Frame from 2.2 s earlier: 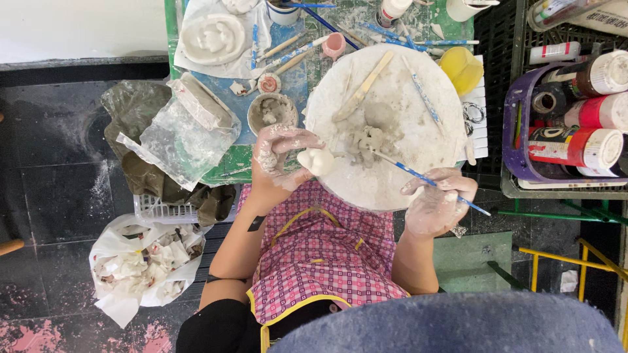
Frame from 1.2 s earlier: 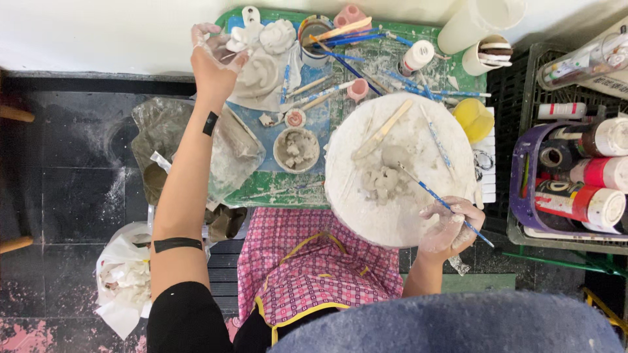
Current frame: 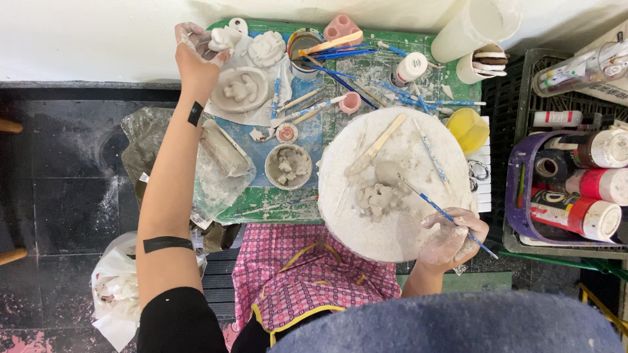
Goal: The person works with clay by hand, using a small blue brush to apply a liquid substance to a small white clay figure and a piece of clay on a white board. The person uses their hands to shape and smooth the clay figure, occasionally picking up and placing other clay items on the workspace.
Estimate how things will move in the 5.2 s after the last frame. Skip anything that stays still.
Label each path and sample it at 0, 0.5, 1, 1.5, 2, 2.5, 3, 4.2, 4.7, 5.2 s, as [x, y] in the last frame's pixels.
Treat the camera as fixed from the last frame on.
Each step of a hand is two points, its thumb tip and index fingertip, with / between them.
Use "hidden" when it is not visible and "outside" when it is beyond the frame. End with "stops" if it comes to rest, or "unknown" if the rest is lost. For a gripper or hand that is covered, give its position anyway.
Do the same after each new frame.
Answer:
small blue paintbrush: [449, 218] [447, 218] [446, 218] [446, 221] [446, 220] [445, 220] [447, 222] [454, 220] [477, 244] [477, 245]
small white clay figure: [225, 38] [201, 44] [212, 48] [226, 49] [229, 50] stops
round flower-like white clay piece: [267, 49] [267, 49] [267, 49] [267, 49] [267, 49] [267, 49] [273, 46] [289, 97] [402, 253] [383, 242]
left hand: [228, 51]/[201, 29] [212, 59]/[184, 34] [221, 62]/[191, 39] [229, 63]/[210, 33] [227, 64]/[212, 35] [226, 68]/[215, 29] [268, 66]/[259, 37] [298, 128]/[282, 75] [383, 268]/[407, 238] [370, 259]/[386, 226]
right hand: [465, 227]/[461, 219] [464, 229]/[460, 219] [464, 231]/[459, 220] [463, 232]/[459, 221] [462, 232]/[459, 221] [462, 231]/[458, 220] [465, 232]/[460, 221] [471, 233]/[467, 225] [495, 260]/[490, 251] [491, 255]/[487, 246]

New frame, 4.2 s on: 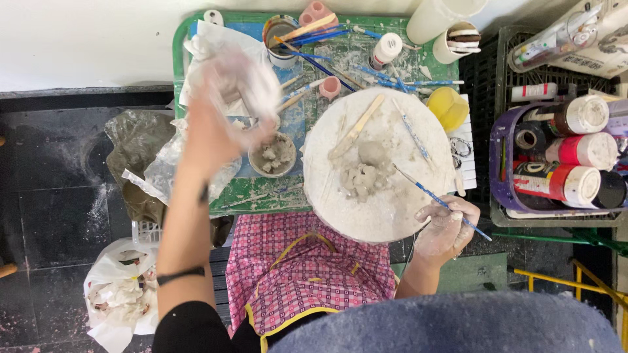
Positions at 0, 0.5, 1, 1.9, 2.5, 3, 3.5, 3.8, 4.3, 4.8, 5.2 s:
small blue paintbrush: [442, 202] [466, 224] [467, 225] [445, 206] [449, 205] [521, 86] [507, 150] [499, 187] [410, 237] [386, 236] [395, 232]
round flower-like white clay piece: [259, 90] [392, 240] [372, 231] [345, 203] [345, 202] [339, 203] stops
left hand: [272, 121]/[248, 68] [374, 256]/[395, 224] [360, 249]/[373, 214] [333, 225]/[342, 185] [332, 222]/[333, 179] [273, 190]/[278, 181] [286, 183]/[282, 169] [292, 180]/[289, 170] [295, 179]/[292, 169] stops
right hand: [459, 214]/[454, 206] [485, 239]/[480, 230] [482, 234]/[477, 226] [458, 215]/[454, 209] [466, 213]/[461, 207] [533, 97]/[525, 90] [536, 34]/[542, 32] [499, 175]/[496, 177] [431, 245]/[429, 237] [399, 242]/[399, 233] [411, 239]/[412, 231]

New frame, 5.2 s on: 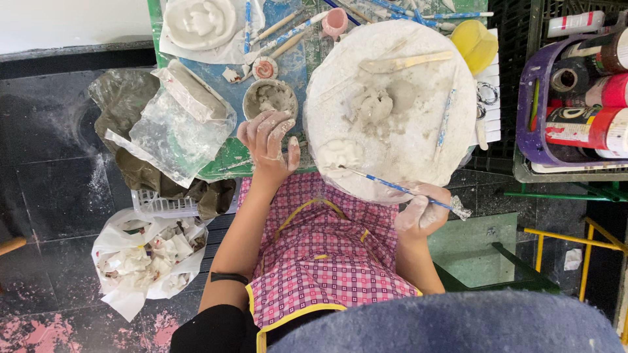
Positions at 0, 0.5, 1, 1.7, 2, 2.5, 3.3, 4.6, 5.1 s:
small blue paintbrush: [402, 189] [427, 190] [416, 195] [394, 188] [407, 188] [398, 190] [377, 203] hidden [389, 189]
right hand: [419, 196]/[421, 188] [451, 196]/[445, 189] [435, 197]/[433, 192] [407, 192]/[409, 186] [422, 193]/[422, 185] [414, 194]/[414, 187] [387, 207]/[390, 202] unknown

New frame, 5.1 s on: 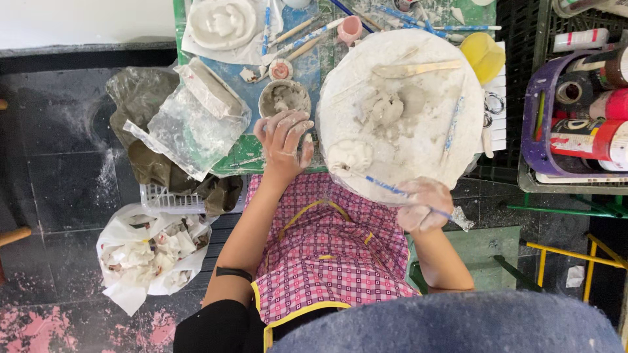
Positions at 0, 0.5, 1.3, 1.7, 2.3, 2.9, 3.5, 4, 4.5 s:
small blue paintbrush: [397, 192] [385, 203] [396, 204] [395, 198] [497, 166] [416, 187] [433, 191] hidden hidden
right hand: [421, 201]/[418, 196] [390, 208]/[394, 203] [406, 210]/[409, 204] [406, 204]/[410, 200] [515, 179]/[511, 171] [442, 192]/[437, 185] [463, 200]/[454, 190] unknown

